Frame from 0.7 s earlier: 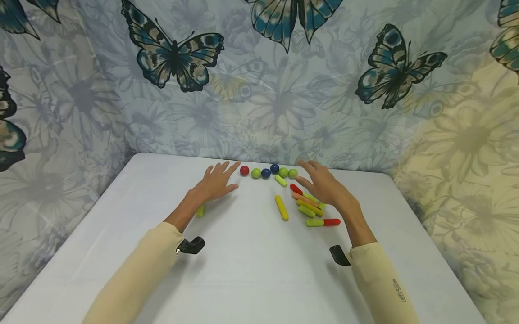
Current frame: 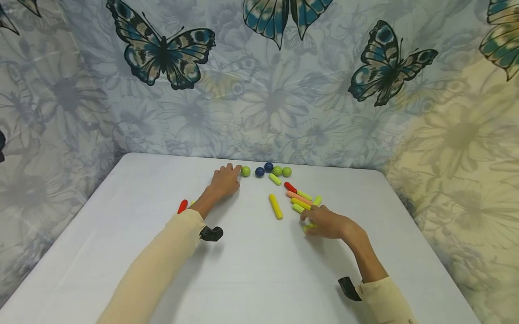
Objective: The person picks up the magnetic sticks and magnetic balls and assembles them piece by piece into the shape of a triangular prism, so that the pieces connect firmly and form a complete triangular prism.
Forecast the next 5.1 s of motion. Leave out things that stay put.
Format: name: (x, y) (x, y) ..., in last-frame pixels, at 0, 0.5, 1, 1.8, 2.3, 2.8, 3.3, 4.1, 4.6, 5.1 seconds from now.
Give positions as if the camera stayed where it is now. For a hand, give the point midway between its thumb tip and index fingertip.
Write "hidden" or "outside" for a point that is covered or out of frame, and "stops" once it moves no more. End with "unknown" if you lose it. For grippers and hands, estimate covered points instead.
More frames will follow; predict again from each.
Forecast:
red magnetic ball: (239, 168) (239, 186) (239, 209) (247, 232) (245, 234) (245, 235) (243, 236) (243, 238) (242, 232) (243, 232)
short lime magnetic stick: (309, 227) (308, 221) (287, 213) (259, 234) (258, 235) (258, 235) (259, 239) (259, 239) (259, 236) (259, 232)
green magnetic ball: (287, 172) (287, 172) (287, 172) (287, 172) (287, 172) (287, 172) (287, 172) (292, 176) (289, 193) (275, 232)
left hand: (245, 174) (245, 180) (251, 213) (262, 236) (259, 239) (259, 239) (257, 241) (257, 243) (257, 236) (258, 234)
right hand: (311, 233) (316, 224) (292, 218) (268, 237) (269, 239) (271, 239) (279, 208) (298, 181) (290, 198) (281, 237)

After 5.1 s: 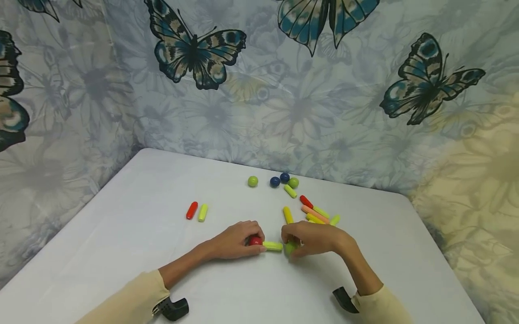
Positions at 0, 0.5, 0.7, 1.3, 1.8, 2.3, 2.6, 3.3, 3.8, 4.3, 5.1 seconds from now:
short red magnetic stick: (351, 251) (351, 251) (351, 251) (351, 251) (351, 251) (351, 250) (340, 241) (290, 233) stops
long yellow magnetic stick: (289, 216) (289, 216) (289, 216) (289, 216) (289, 216) (289, 216) (289, 216) (289, 216) (305, 216) (306, 221) (306, 221)
right hand: (296, 253) (294, 257) (294, 257) (314, 236) (349, 246) (357, 254) (343, 243) (294, 228) (301, 223) (310, 198) (306, 188)

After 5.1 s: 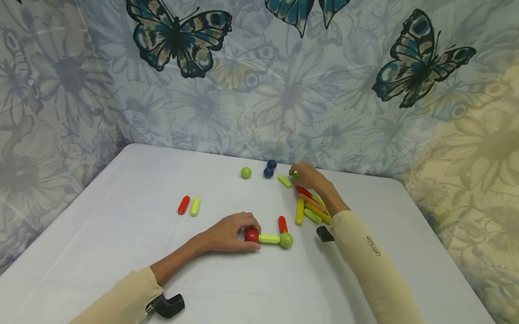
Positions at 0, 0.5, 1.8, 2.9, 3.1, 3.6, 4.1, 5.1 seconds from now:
green magnetic ball: (295, 175) (288, 195) (280, 209) (282, 210) (282, 210) (282, 210) (282, 210) (265, 211)
short lime magnetic stick: (195, 206) (195, 206) (195, 206) (195, 206) (204, 207) (224, 208) (251, 217) (257, 222)
left hand: (267, 243) (267, 243) (267, 242) (261, 226) (228, 203) (232, 211) (261, 217) (263, 222)
right hand: (299, 178) (291, 194) (288, 234) (291, 245) (292, 246) (291, 246) (287, 243) (280, 239)

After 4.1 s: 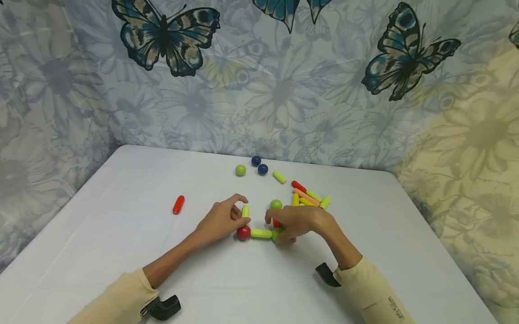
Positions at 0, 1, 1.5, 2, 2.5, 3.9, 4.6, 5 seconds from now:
green magnetic ball: (276, 205) (259, 207) stops
short lime magnetic stick: (307, 210) (307, 210) (307, 210) (307, 210) (307, 210) (249, 215) (246, 220) (245, 220)
left hand: (255, 213) (257, 218) (255, 231) (255, 233) (253, 235) (253, 232) stops
right hand: (281, 238) (275, 235) (276, 233) (289, 210) (312, 202) (255, 216) (256, 214) (297, 184)

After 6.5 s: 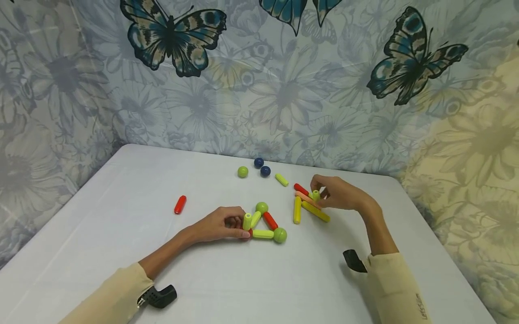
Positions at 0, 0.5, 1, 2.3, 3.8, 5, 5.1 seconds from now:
short lime magnetic stick: (315, 195) (285, 225) (283, 225) stops
blue magnetic ball: (265, 171) (265, 171) (265, 171) (265, 171) (274, 179) (290, 219) (290, 218)
right hand: (321, 200) (292, 228) (288, 232) (290, 233) (279, 182) (290, 238) (290, 238)

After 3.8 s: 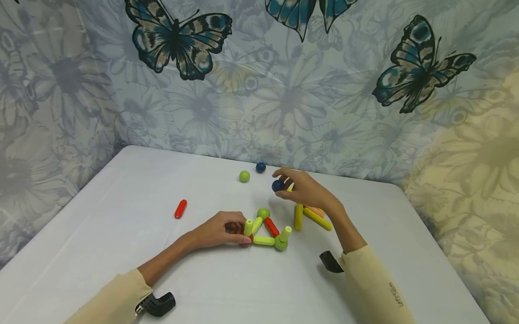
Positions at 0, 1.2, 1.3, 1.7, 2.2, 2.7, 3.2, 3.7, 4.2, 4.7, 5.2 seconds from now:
blue magnetic ball: (277, 185) (292, 226) (292, 226) (292, 225) (288, 220) stops
green magnetic ball: (244, 176) (244, 176) (244, 176) (244, 176) (244, 176) (244, 176) (252, 159) (251, 171) (253, 213) (251, 221) (250, 220)
left hand: (254, 240) (254, 240) (254, 241) (255, 240) (255, 241) (250, 210) (258, 169) (260, 171) (263, 210) (259, 225) (258, 238)
right hand: (282, 188) (292, 245) (292, 245) (291, 246) (292, 243) stops

